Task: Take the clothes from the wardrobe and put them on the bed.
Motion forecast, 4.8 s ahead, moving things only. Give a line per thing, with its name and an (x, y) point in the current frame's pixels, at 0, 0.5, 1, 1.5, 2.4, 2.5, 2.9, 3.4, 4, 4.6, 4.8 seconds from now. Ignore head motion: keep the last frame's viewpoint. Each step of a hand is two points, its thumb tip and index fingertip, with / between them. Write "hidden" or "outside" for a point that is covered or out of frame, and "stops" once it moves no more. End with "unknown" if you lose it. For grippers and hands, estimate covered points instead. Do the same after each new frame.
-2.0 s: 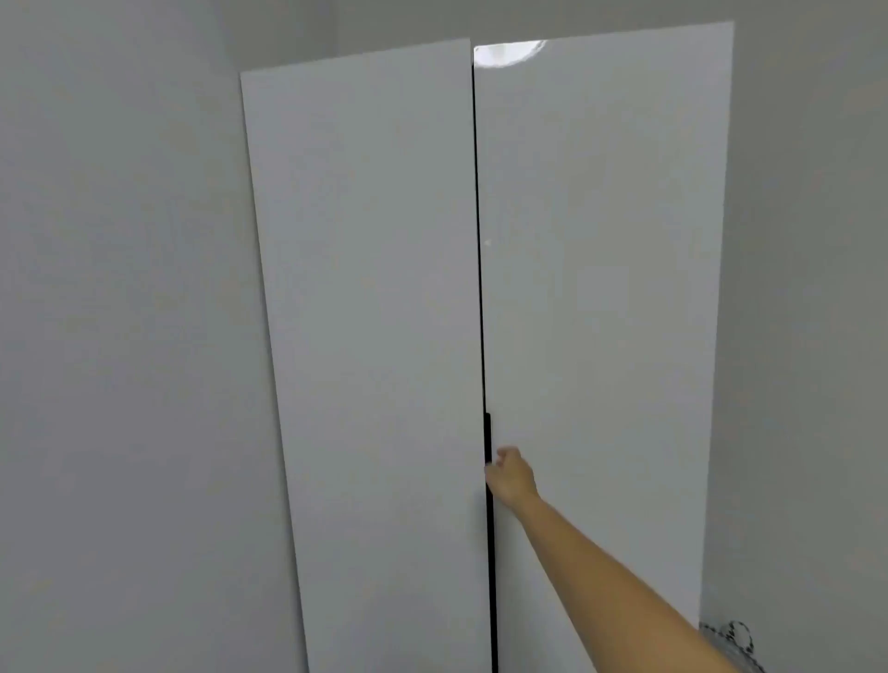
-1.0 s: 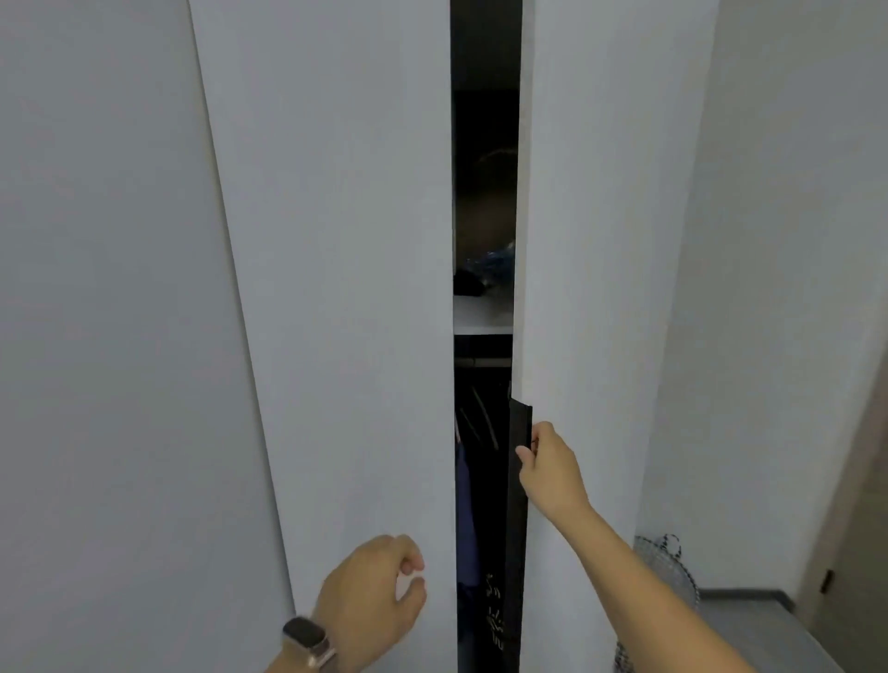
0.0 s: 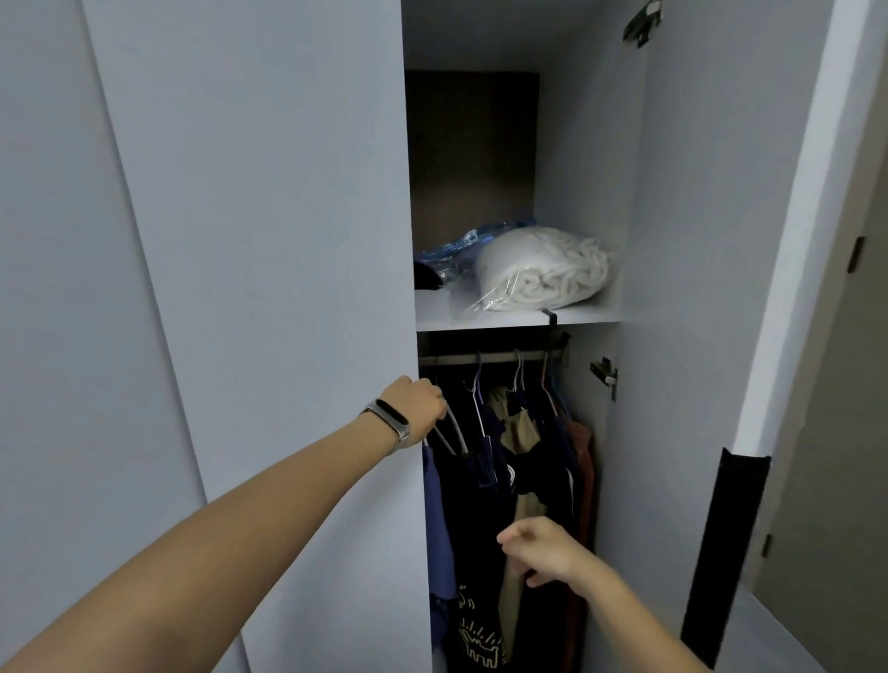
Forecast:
plain white wardrobe door: (291, 333) (285, 368) (246, 439) (87, 473) (87, 473) (87, 473) (87, 473) (87, 473) (87, 473) (87, 473) hidden
white and blue T-shirts on hangers: (438, 534) (438, 534) (438, 534) (438, 534) (415, 521) (415, 515) (432, 491) (453, 497) (454, 514) (458, 523) (457, 520)
left hand: (429, 408)/(437, 410) (419, 408)/(412, 405) (312, 500)/(315, 527) (380, 516)/(378, 518) (372, 460)/(378, 452) (371, 455)/(378, 449) (404, 424)/(393, 409) (411, 425)/(408, 423) (428, 430)/(434, 428) (424, 429)/(421, 418) (431, 413)/(428, 398)
right hand: (508, 541)/(496, 540) (470, 468)/(466, 464) (431, 507)/(430, 501) (432, 498)/(427, 496) (407, 424)/(401, 429) (409, 414)/(403, 424) (434, 403)/(431, 415) (451, 421)/(445, 431) (441, 427)/(432, 426) (443, 450)/(451, 456) (457, 452)/(464, 459)

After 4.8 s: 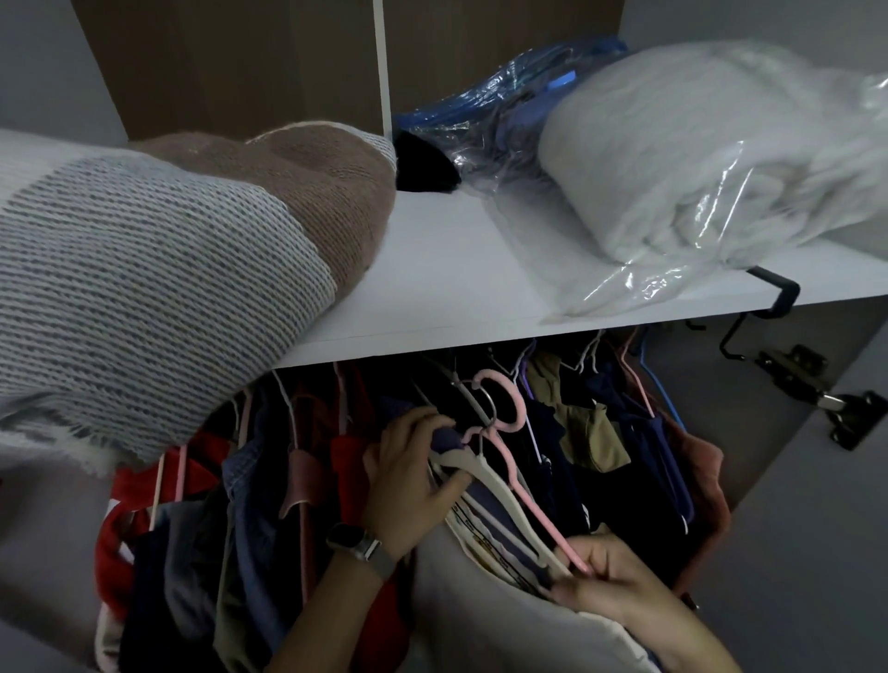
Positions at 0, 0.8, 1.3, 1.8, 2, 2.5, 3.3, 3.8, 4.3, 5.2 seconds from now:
white and blue T-shirts on hangers: (506, 604) (583, 635) (563, 635) (557, 630) (574, 631) (589, 640) (606, 672) outside outside hidden
left hand: (471, 473)/(457, 424) (542, 501)/(529, 471) (497, 458)/(515, 454) (476, 461)/(492, 460) (418, 441)/(448, 440) (391, 471)/(406, 460) (562, 533)/(529, 516) (613, 548)/(610, 540) outside unknown
right hand: (553, 603)/(560, 598) (620, 526)/(630, 531) (623, 524)/(625, 536) (602, 533)/(594, 537) (635, 530)/(643, 535) (666, 541)/(661, 540) (666, 561)/(666, 563) (742, 606)/(723, 584) outside unknown

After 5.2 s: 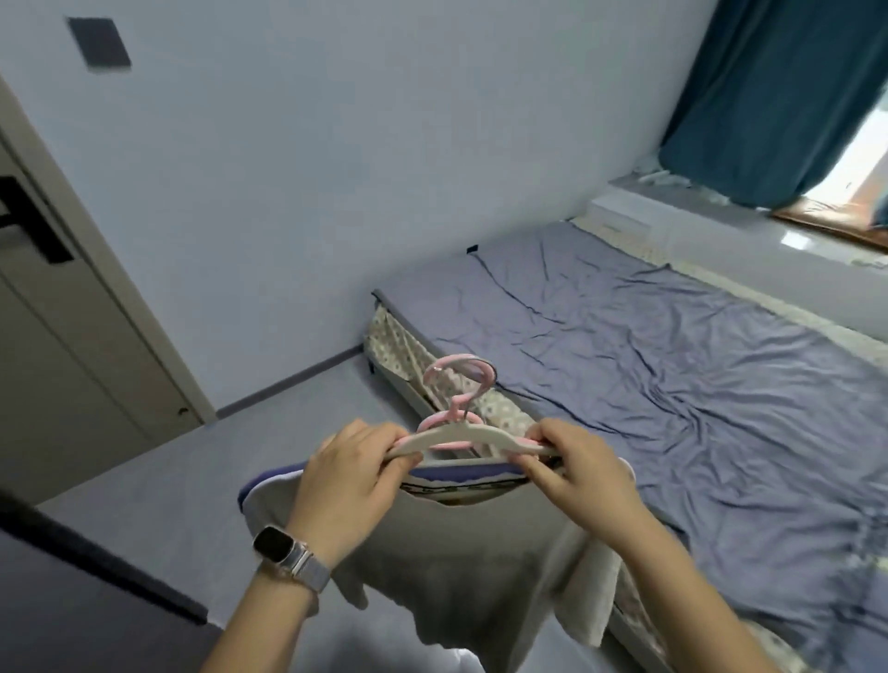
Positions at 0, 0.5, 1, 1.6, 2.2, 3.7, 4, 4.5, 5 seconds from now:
white and blue T-shirts on hangers: (451, 548) (562, 410) (562, 286) (630, 290) (616, 332) hidden hidden hidden hidden
left hand: (421, 448)/(412, 453) (543, 347)/(538, 349) (581, 240)/(580, 244) (610, 233)/(610, 234) (588, 298)/(588, 306) (117, 648)/(94, 644) outside unknown
right hand: (517, 458)/(529, 457) (616, 380)/(625, 380) (629, 279)/(640, 281) (691, 246)/(700, 255) (645, 329)/(655, 324) (200, 540)/(170, 536) outside unknown

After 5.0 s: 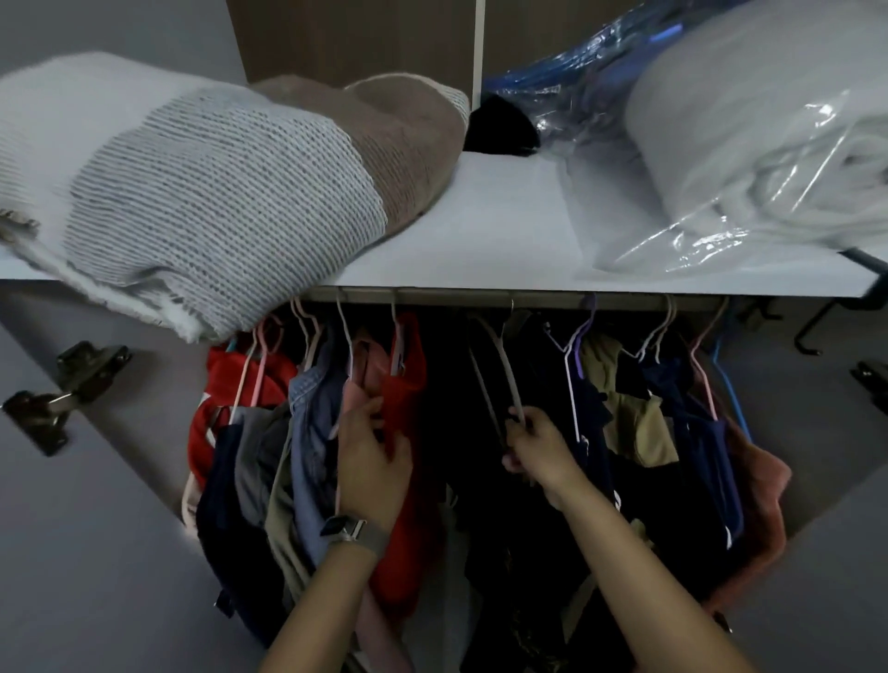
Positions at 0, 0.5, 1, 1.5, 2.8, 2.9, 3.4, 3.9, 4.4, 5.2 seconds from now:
red polo and black printed T-shirt on hangers: (458, 486) (475, 497) (486, 498) (508, 521) outside outside hidden hidden hidden hidden
left hand: (397, 434)/(383, 400) (454, 428)/(449, 405) (498, 484)/(485, 447) (483, 427)/(469, 401) outside unknown
right hand: (502, 425)/(502, 416) (510, 400)/(535, 417) (472, 407)/(478, 420) (494, 414)/(501, 436) unknown

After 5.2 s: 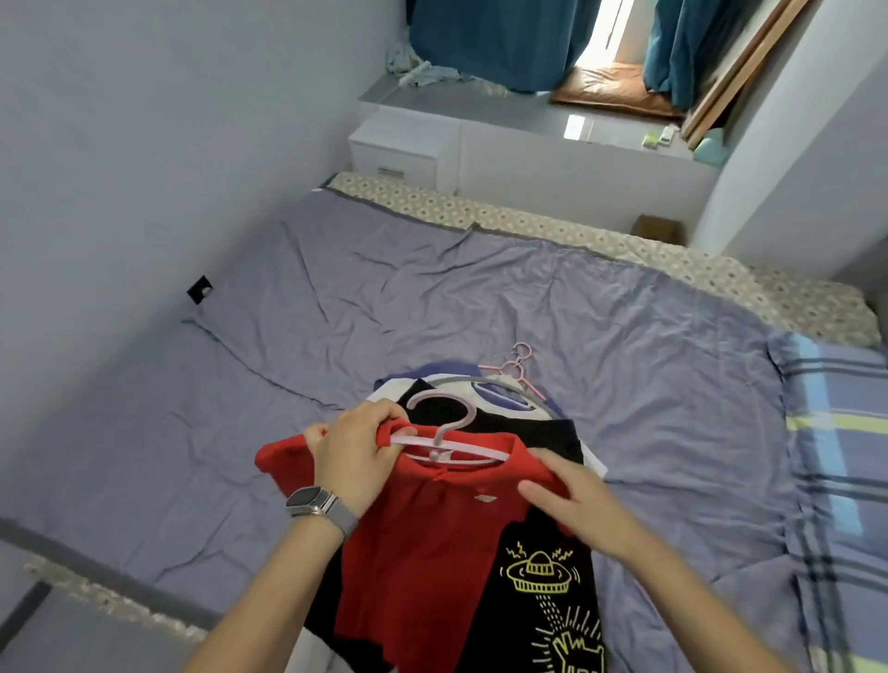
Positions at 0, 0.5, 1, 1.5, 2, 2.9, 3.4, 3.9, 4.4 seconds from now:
red polo and black printed T-shirt on hangers: (444, 548) (469, 507) (469, 507) (469, 507) hidden hidden hidden hidden hidden
left hand: (406, 423)/(406, 423) (405, 428)/(407, 412) (228, 603)/(236, 581) unknown
right hand: (515, 480)/(508, 469) (582, 403)/(585, 391) (369, 555)/(354, 562) unknown

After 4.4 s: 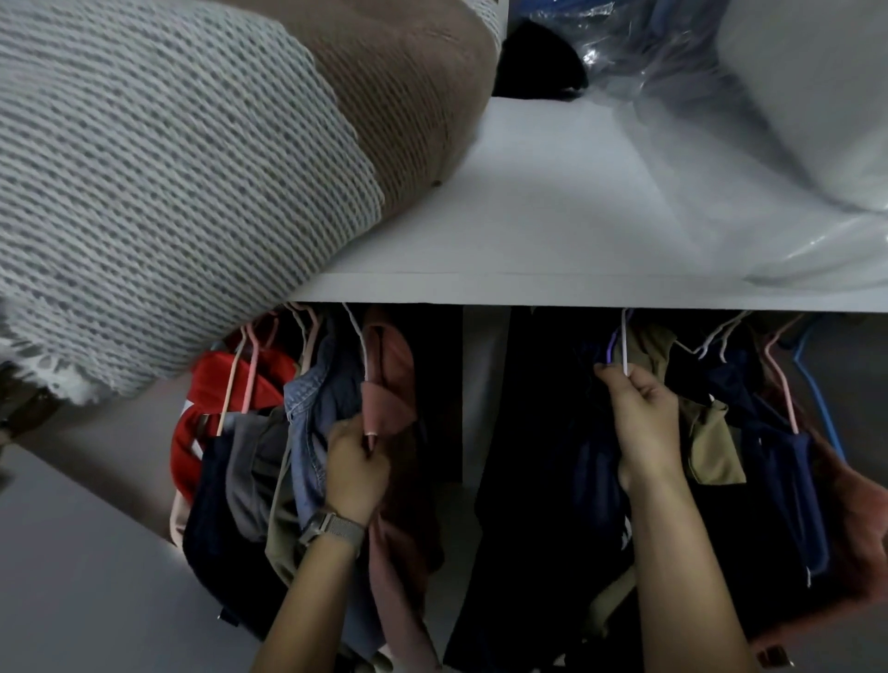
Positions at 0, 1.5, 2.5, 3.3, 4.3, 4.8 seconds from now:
pink shirt and dark garment on white hangers: (400, 479) (471, 510) (505, 531) (486, 584) (473, 591) (451, 594)
navy garment on purple hanger: (590, 479) (557, 531) (548, 565) (537, 635) (530, 616) (598, 564)
left hand: (378, 438)/(381, 449) (429, 448)/(432, 456) (488, 518)/(496, 492) (516, 463)/(515, 490) (476, 442)/(493, 447) (451, 455)/(453, 475)
right hand: (597, 366)/(600, 380) (554, 449)/(568, 484) (514, 452)/(513, 437) (479, 523)/(483, 538) (511, 534)/(493, 520) (601, 441)/(583, 465)

